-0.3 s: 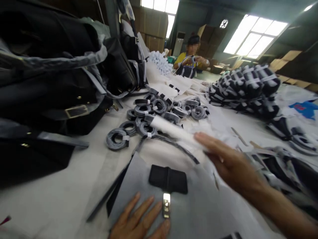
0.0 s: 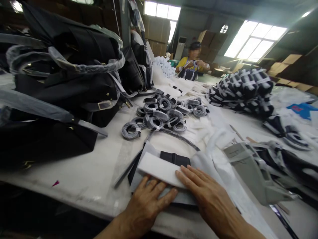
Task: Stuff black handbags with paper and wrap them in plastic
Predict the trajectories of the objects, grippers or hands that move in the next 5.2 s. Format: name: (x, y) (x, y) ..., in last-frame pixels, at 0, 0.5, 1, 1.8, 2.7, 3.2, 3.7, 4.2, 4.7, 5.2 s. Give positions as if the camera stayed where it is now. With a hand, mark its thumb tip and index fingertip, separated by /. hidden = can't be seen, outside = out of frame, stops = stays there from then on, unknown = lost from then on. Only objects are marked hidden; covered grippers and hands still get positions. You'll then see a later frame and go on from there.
black handbag with white tissue sheet: (170, 176) (171, 179) (171, 179) (171, 179) (171, 179) (171, 179) (174, 180) (178, 181) (174, 181) (173, 177)
flat white foam pad: (164, 170) (167, 177) (173, 182) (167, 184) (172, 184) (171, 182) (174, 183) (179, 182) (175, 182) (172, 180)
long white foam roll: (214, 141) (214, 141) (214, 141) (214, 141) (214, 141) (219, 131) outside hidden hidden hidden
left hand: (165, 201)/(177, 192) (166, 209)/(175, 204) (170, 182)/(172, 169) (174, 212)/(182, 198) (181, 210)/(186, 195) (179, 205)/(184, 192) (170, 199)/(184, 194) (173, 205)/(183, 197) (174, 199)/(185, 191) (177, 196)/(184, 187)
right hand: (196, 188)/(176, 173) (198, 193)/(176, 183) (195, 198)/(178, 183) (183, 208)/(177, 185) (231, 162)/(227, 164) (213, 137)/(213, 139) outside (177, 218)/(174, 217) (198, 219)/(191, 209) (192, 200)/(187, 189)

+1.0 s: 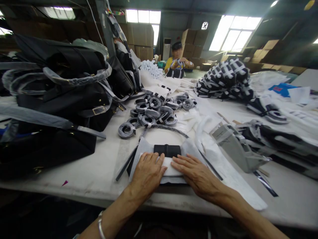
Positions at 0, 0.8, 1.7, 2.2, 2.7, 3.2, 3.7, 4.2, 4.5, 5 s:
long white foam roll: (200, 131) (200, 131) (200, 131) (201, 118) outside hidden hidden hidden hidden hidden
left hand: (164, 166)/(164, 156) (167, 188)/(174, 176) (172, 184)/(176, 172) (172, 182)/(175, 171) (164, 179)/(175, 173) (166, 181)/(173, 174) (167, 178)/(175, 170) (170, 175)/(175, 167) (172, 183)/(177, 170) (170, 179)/(175, 168)
right hand: (185, 175)/(170, 165) (177, 185)/(170, 167) (211, 140)/(209, 143) (198, 124)/(199, 126) outside (170, 190)/(168, 192) (186, 188)/(179, 181) (183, 176)/(178, 169) (187, 176)/(178, 171) (183, 182)/(175, 169)

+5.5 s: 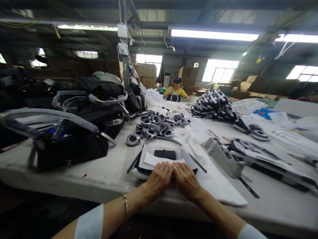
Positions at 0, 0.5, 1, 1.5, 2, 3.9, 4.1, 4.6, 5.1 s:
black handbag with white tissue sheet: (164, 162) (164, 157) (162, 158) (159, 147) (157, 149) (154, 147) (153, 146) (156, 155) (160, 159)
flat white foam pad: (164, 162) (163, 155) (159, 153) (146, 143) (142, 146) hidden hidden (150, 150) (157, 158)
long white foam roll: hidden hidden hidden (156, 152) (157, 154) (152, 152) (152, 151) (157, 164) (167, 173)
translucent white paper strip: hidden hidden hidden (203, 168) (205, 172) (156, 194) (163, 191) (177, 136) (179, 141)
left hand: (169, 172)/(172, 165) (165, 165)/(170, 159) (161, 161)/(166, 157) (152, 151)/(154, 144) (153, 154)/(153, 146) (151, 152)/(149, 145) (150, 152)/(148, 144) (147, 161)/(151, 154) (155, 169)/(162, 164)
right hand: (176, 172)/(170, 165) (174, 163)/(169, 157) (168, 163)/(165, 158) (202, 176)/(201, 176) (204, 177)/(203, 180) (180, 187)/(174, 175) (180, 161)/(178, 158) (172, 128)/(171, 131) unknown

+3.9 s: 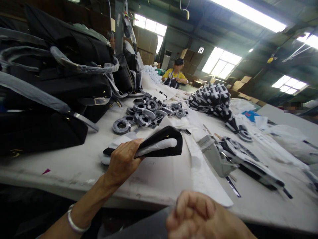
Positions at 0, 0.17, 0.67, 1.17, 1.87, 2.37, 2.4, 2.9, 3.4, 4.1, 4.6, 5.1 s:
black handbag with white tissue sheet: (149, 143) (149, 143) (152, 154) (155, 160) (161, 162) (161, 164) (161, 164) (159, 161) (159, 164) stops
flat white foam pad: hidden hidden (144, 147) (152, 157) (161, 161) (161, 164) (161, 164) (159, 157) (159, 163) (158, 164) (159, 161) (160, 161)
long white foam roll: (147, 150) (147, 150) (147, 172) (160, 186) (171, 186) (174, 188) (174, 188) (170, 183) (170, 188) (170, 189) (173, 189) (176, 189)
translucent white paper strip: (152, 224) (156, 202) (174, 129) (175, 135) (176, 145) (175, 146) (175, 145) (174, 145) (176, 148) (175, 156) (164, 183) (165, 186)
left hand: (145, 150)/(144, 141) (144, 150)/(143, 140) (139, 161)/(145, 153) (149, 172)/(157, 165) (161, 176)/(167, 169) (162, 179)/(167, 171) (162, 179)/(167, 171) (158, 170)/(163, 165) (158, 177)/(164, 171) (158, 176)/(164, 172) (158, 177)/(162, 172) (160, 177)/(165, 170)
right hand: (190, 219)/(178, 193) (180, 165)/(177, 160) (170, 119)/(168, 123) unknown

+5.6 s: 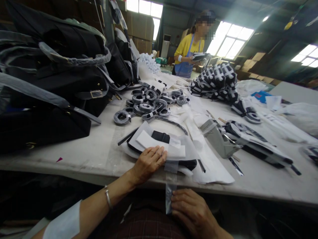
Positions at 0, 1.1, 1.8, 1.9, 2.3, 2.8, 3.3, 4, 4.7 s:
black handbag with white tissue sheet: (160, 147) (156, 147) (156, 149) (156, 148) (155, 147) (154, 150) (155, 149) stops
flat white foam pad: (160, 145) (153, 147) (153, 147) (153, 147) (153, 147) (154, 148) (156, 147) (156, 146) (157, 144)
long white foam roll: (174, 168) (126, 159) (126, 159) (126, 159) (126, 159) (158, 174) (135, 163) stops
translucent white paper strip: (172, 169) (168, 158) (171, 149) (171, 148) (169, 147) (169, 149) (170, 152) (170, 174) (171, 185)
left hand: (162, 159)/(166, 153) (161, 165)/(164, 156) (165, 161)/(172, 154) (165, 161)/(172, 155) (167, 168)/(170, 159) (167, 164)/(169, 160) (169, 168)/(171, 161) (169, 164)/(172, 160) (169, 162)/(173, 159)
right hand: (177, 213)/(172, 211) (168, 163)/(167, 152) (168, 169)/(167, 155) (170, 169)/(167, 155) (173, 161)/(169, 160) (173, 183)/(172, 179) (178, 170)/(178, 176) (177, 184)/(169, 180) (171, 192)/(166, 196)

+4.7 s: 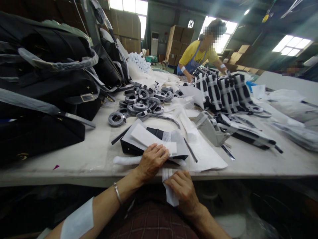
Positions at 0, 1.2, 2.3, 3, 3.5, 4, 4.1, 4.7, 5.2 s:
translucent white paper strip: (169, 176) (165, 143) (167, 147) (167, 144) (167, 144) (169, 143) (169, 143) (170, 143) (167, 144)
left hand: (166, 156)/(169, 152) (167, 158)/(165, 144) (165, 160)/(171, 153) (164, 157)/(168, 152) (168, 157)/(170, 149) (168, 157)/(171, 150) (168, 158)/(171, 150) (168, 157)/(172, 149) (169, 161)/(170, 150)
right hand: (169, 183)/(165, 186) (164, 143)/(165, 147) (169, 146)/(168, 149) (165, 143)/(167, 144) (168, 136)/(170, 138) (227, 127)/(228, 132) (221, 129)/(223, 132) (235, 132)/(238, 136) (217, 142)/(221, 146)

